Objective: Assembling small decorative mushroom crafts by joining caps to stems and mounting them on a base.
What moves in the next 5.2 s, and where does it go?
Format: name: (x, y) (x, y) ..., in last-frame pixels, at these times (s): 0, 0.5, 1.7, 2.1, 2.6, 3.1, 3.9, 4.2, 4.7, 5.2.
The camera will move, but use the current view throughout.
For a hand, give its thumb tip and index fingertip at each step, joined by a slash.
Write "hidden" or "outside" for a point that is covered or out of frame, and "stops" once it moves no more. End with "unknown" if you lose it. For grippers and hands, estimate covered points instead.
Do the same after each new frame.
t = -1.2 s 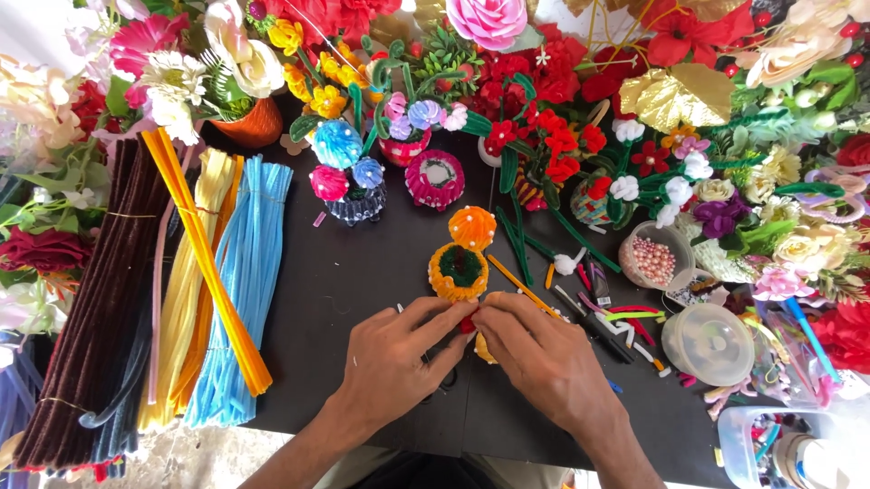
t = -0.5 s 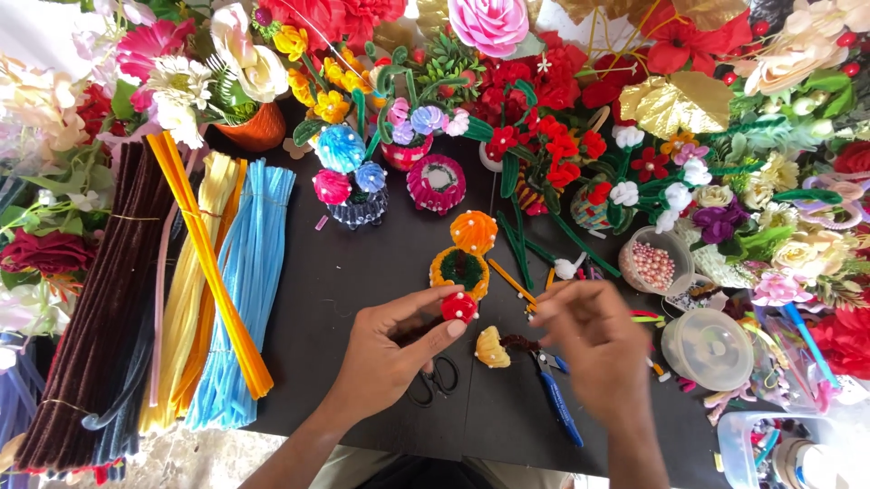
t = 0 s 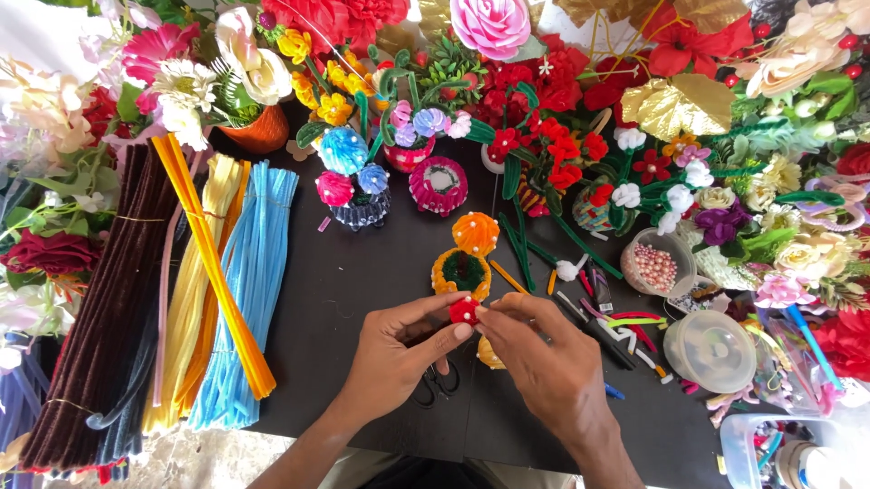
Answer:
left hand: (466, 330)/(470, 296) (457, 321)/(460, 287) (466, 326)/(475, 292) (473, 332)/(481, 296) (459, 324)/(465, 288) (459, 320)/(472, 286) (470, 318)/(489, 302) (468, 311)/(478, 294) (483, 329)/(482, 298) (480, 329)/(477, 298)
right hand: (490, 330)/(486, 310) (522, 315)/(515, 318) (519, 289)/(508, 288) (495, 318)/(490, 314) (555, 303)/(542, 315) (552, 317)/(552, 301) (529, 335)/(521, 348) (517, 334)/(509, 341) (492, 329)/(486, 314) (500, 324)/(498, 306)

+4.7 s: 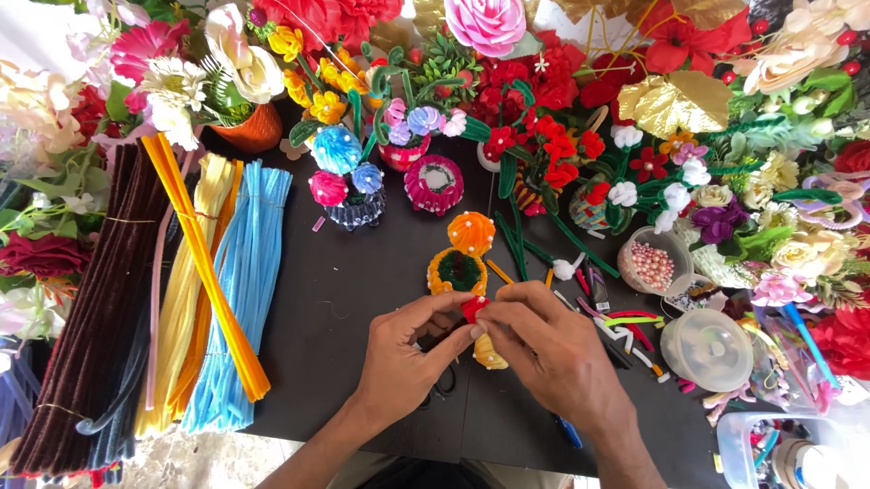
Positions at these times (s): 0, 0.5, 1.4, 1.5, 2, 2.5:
red pipe-cleaner mushroom with white bead dots: (474, 310) (473, 311) (469, 323) (470, 325) stops
left hand: (478, 331)/(477, 300) (476, 331)/(473, 300) (473, 333)/(474, 310) (475, 333)/(474, 309) (471, 345)/(475, 313) (479, 354)/(477, 312)
right hand: (488, 331)/(482, 316) (496, 325)/(494, 307) (489, 321)/(490, 320) (490, 322)/(490, 318) (544, 349)/(545, 339) (545, 416)/(575, 364)

